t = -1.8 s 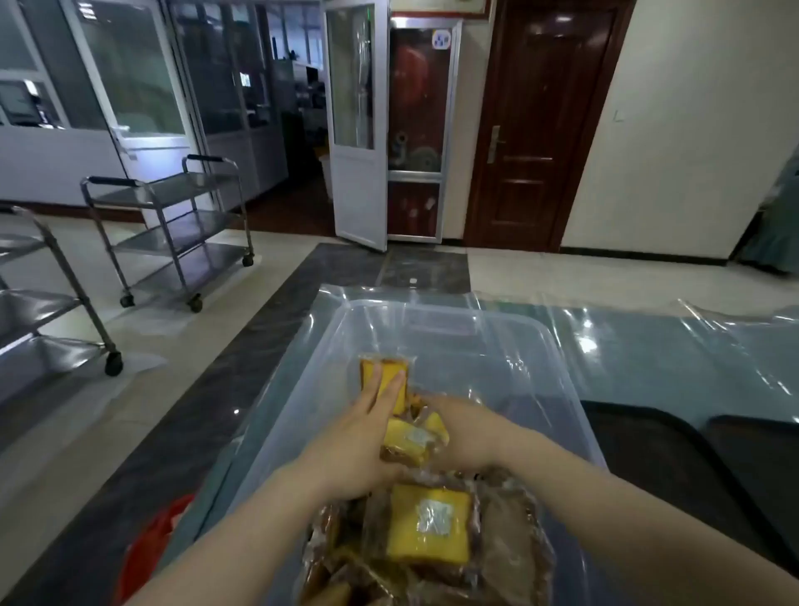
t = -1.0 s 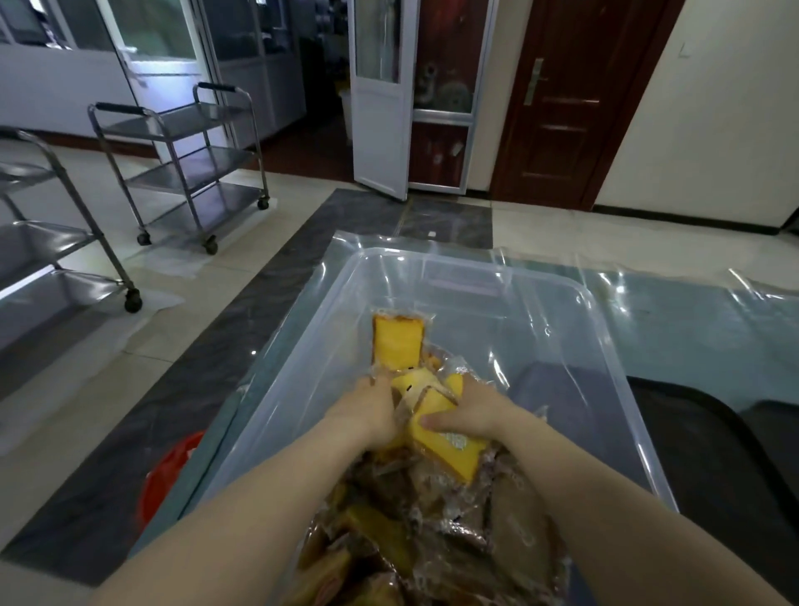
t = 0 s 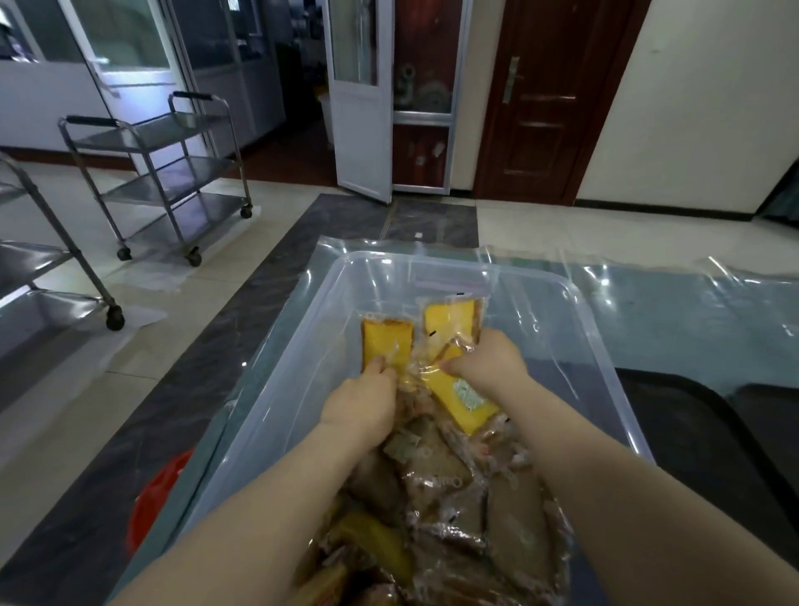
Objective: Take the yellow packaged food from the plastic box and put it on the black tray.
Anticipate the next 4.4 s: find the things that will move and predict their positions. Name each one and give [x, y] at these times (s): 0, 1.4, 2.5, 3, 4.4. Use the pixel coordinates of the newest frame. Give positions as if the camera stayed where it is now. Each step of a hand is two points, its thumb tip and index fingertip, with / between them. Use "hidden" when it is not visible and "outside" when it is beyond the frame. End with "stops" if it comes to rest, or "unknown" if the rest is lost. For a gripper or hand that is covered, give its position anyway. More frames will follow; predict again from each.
bunch of yellow toast packets: [456, 366] outside outside stops
bunch of yellow toast packets: [397, 390] outside outside stops
left hand: [384, 392]/[396, 374] outside outside [348, 459]/[350, 394] [333, 485]/[353, 454]
right hand: [439, 362]/[465, 354] outside [757, 523]/[786, 487] [482, 428]/[475, 384] [481, 425]/[479, 396]

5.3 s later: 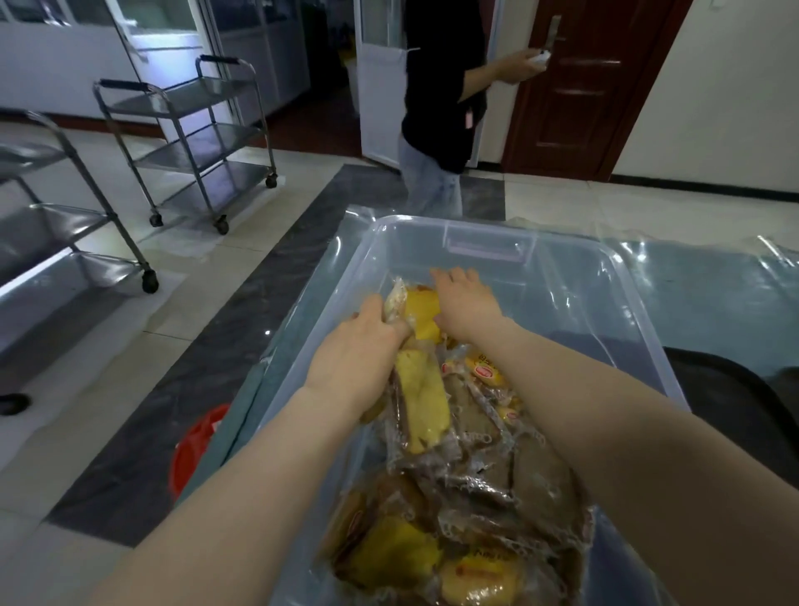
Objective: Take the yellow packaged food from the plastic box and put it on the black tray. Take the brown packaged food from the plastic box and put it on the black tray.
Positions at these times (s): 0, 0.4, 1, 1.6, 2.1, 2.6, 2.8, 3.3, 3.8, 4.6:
bunch of yellow toast packets: [415, 394] [412, 404] [530, 357] [789, 482] [679, 505] [649, 492] stops
yellow toast packet: [422, 310] [443, 320] [675, 263] outside [785, 512] [776, 513] stops
bunch of brown toast packets: [464, 412] [464, 412] [464, 412] [464, 412] [464, 412] [464, 412] [464, 412] [464, 412] [468, 442] [417, 437]
bunch of brown toast packets: [537, 481] [537, 481] [537, 481] [537, 481] [537, 481] [537, 481] [537, 481] [537, 481] [543, 484] [494, 488]
left hand: [390, 339]/[398, 330] [393, 346]/[411, 340] [503, 328]/[568, 295] outside [790, 492]/[763, 429] outside [718, 396]/[763, 349] [480, 397]/[498, 362] [444, 437]/[500, 393] [390, 426]/[427, 371]
right hand: [442, 313]/[436, 273] [473, 313]/[469, 294] [744, 297]/outside outside outside outside outside [548, 421]/[537, 380] [562, 437]/[549, 403] [486, 466]/[483, 440]

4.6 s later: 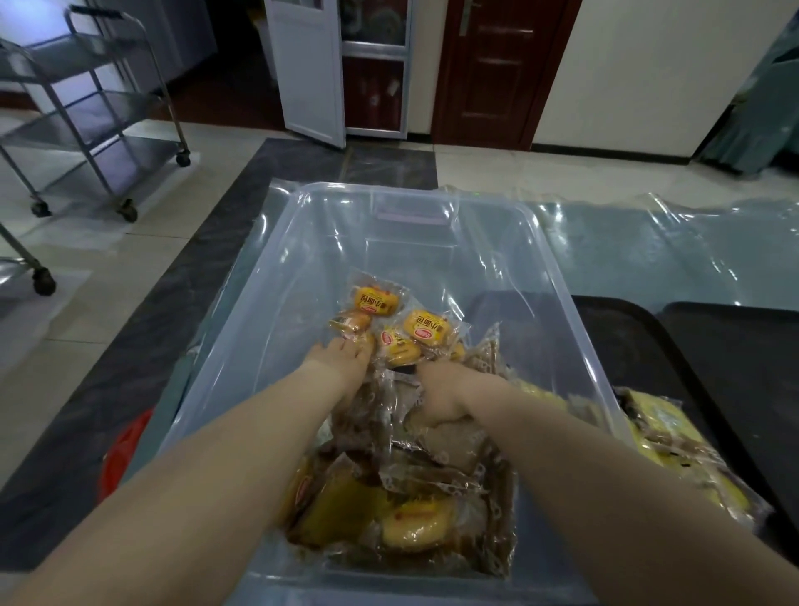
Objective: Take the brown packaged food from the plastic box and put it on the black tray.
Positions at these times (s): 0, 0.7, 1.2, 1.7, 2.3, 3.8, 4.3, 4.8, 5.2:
bunch of brown toast packets: [360, 402] [356, 323] [356, 304] [429, 199] [792, 293] [783, 438] stops
bunch of brown toast packets: [434, 437] [396, 444] [426, 407] [555, 313] outside outside stops
bunch of brown toast packets: hidden [479, 403] [479, 403] [479, 403] [479, 403] [479, 403] [479, 403] [479, 403] [440, 408]
left hand: [332, 396]/[365, 339] [351, 329]/[338, 292] [363, 310]/[333, 281] [469, 196]/[416, 164] outside outside [654, 306]/[664, 261] [390, 300]/[392, 269] [392, 350]/[385, 312]
right hand: [426, 419]/[423, 396] [379, 501]/[379, 390] [437, 390]/[419, 359] [570, 306]/[594, 241] outside [795, 405]/[774, 369] [587, 332]/[595, 306] [483, 388]/[438, 331] [466, 392]/[400, 362]

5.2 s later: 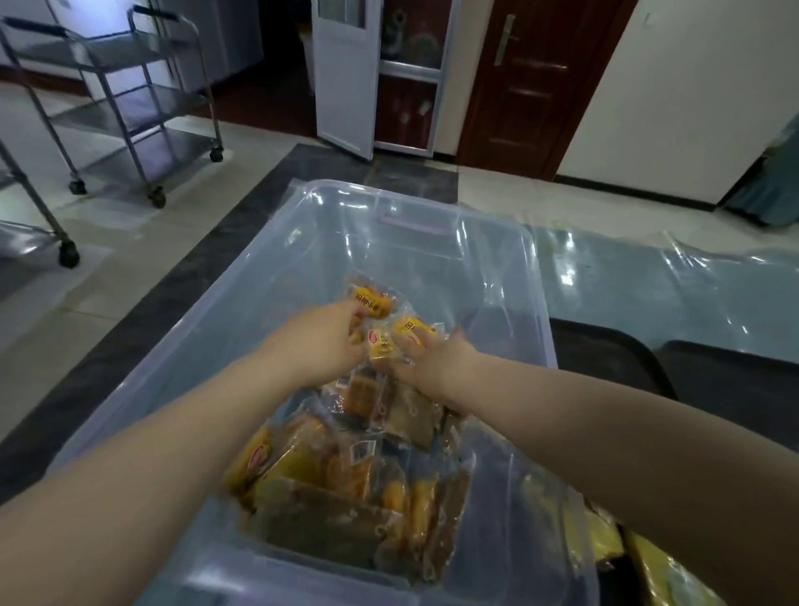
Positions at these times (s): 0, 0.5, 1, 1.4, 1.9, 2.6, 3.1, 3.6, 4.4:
brown toast packet: [322, 522] [322, 522] [325, 483] [330, 371] [485, 282] outside outside [776, 457] [776, 457]
bunch of brown toast packets: [415, 410] [419, 417] [417, 398] [400, 325] [573, 202] outside [782, 466] outside outside
left hand: [371, 345]/[371, 308] [350, 457]/[354, 439] [346, 439]/[339, 432] [317, 316]/[312, 319] [428, 223]/[431, 230] outside outside outside [416, 412]/[447, 375]
right hand: [443, 399]/[383, 362] [432, 388]/[403, 382] [439, 366]/[405, 364] [424, 324]/[386, 291] [657, 245]/[746, 159] outside outside outside [514, 387]/[510, 362]

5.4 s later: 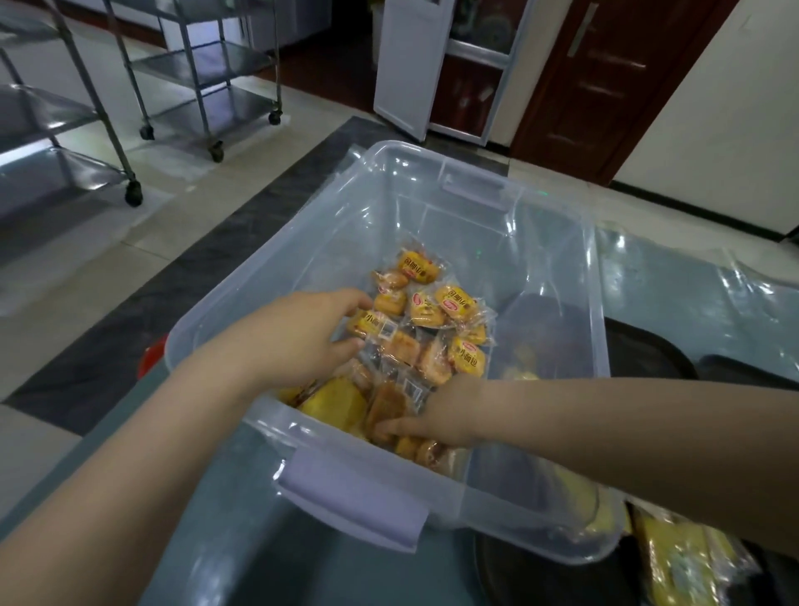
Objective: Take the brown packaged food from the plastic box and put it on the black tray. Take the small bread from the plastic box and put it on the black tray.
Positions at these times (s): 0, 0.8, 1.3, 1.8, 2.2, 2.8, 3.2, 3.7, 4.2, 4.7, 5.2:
yellow toast packet: [335, 405] [338, 418] [360, 331] [414, 241] [564, 250] [706, 355] [711, 429] [675, 443] [681, 431] stops
brown toast packet: [446, 457] [461, 367] [445, 342] [493, 240] [678, 272] [719, 409] outside outside outside outside outside
left hand: [367, 336]/[378, 293] [367, 395]/[378, 362] [372, 295]/[371, 290] [387, 201]/[389, 189] [513, 239]/[571, 229] [700, 360]/[771, 357] [729, 435]/[770, 430] [735, 463]/[721, 425] outside outside [451, 278]/[477, 232]
right hand: [438, 422]/[371, 421] [491, 325]/[478, 334] [476, 308]/[454, 307] [553, 231]/[542, 215] [780, 290]/[783, 272] outside/[794, 408] outside outside outside outside [594, 336]/[590, 306]

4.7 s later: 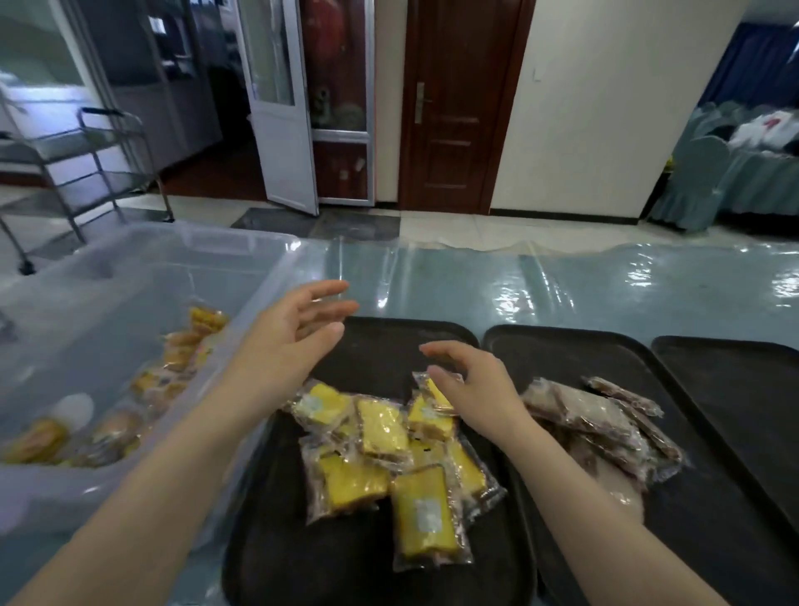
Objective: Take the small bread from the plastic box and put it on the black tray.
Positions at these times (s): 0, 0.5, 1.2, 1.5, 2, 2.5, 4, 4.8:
handful of small wrapped buns: hidden [141, 400] [141, 400] [126, 409] [144, 417] [160, 412] [107, 223] [623, 312]
handful of small wrapped buns: hidden [205, 410] [205, 410] [204, 412] [209, 415] [217, 400] [166, 259] [713, 356]
left hand: [340, 324]/[351, 283] [23, 309]/[34, 272] [131, 369]/[155, 312] [114, 403]/[155, 349] [130, 453]/[182, 372] [158, 439]/[183, 364] [122, 252]/[107, 232] [663, 342]/[644, 329]
right hand: [429, 368]/[419, 345] [206, 326]/[193, 305] [174, 404]/[196, 371] [203, 428]/[179, 370] [183, 445]/[191, 385] [206, 409]/[204, 381] [152, 277]/[161, 237] [682, 375]/[715, 329]

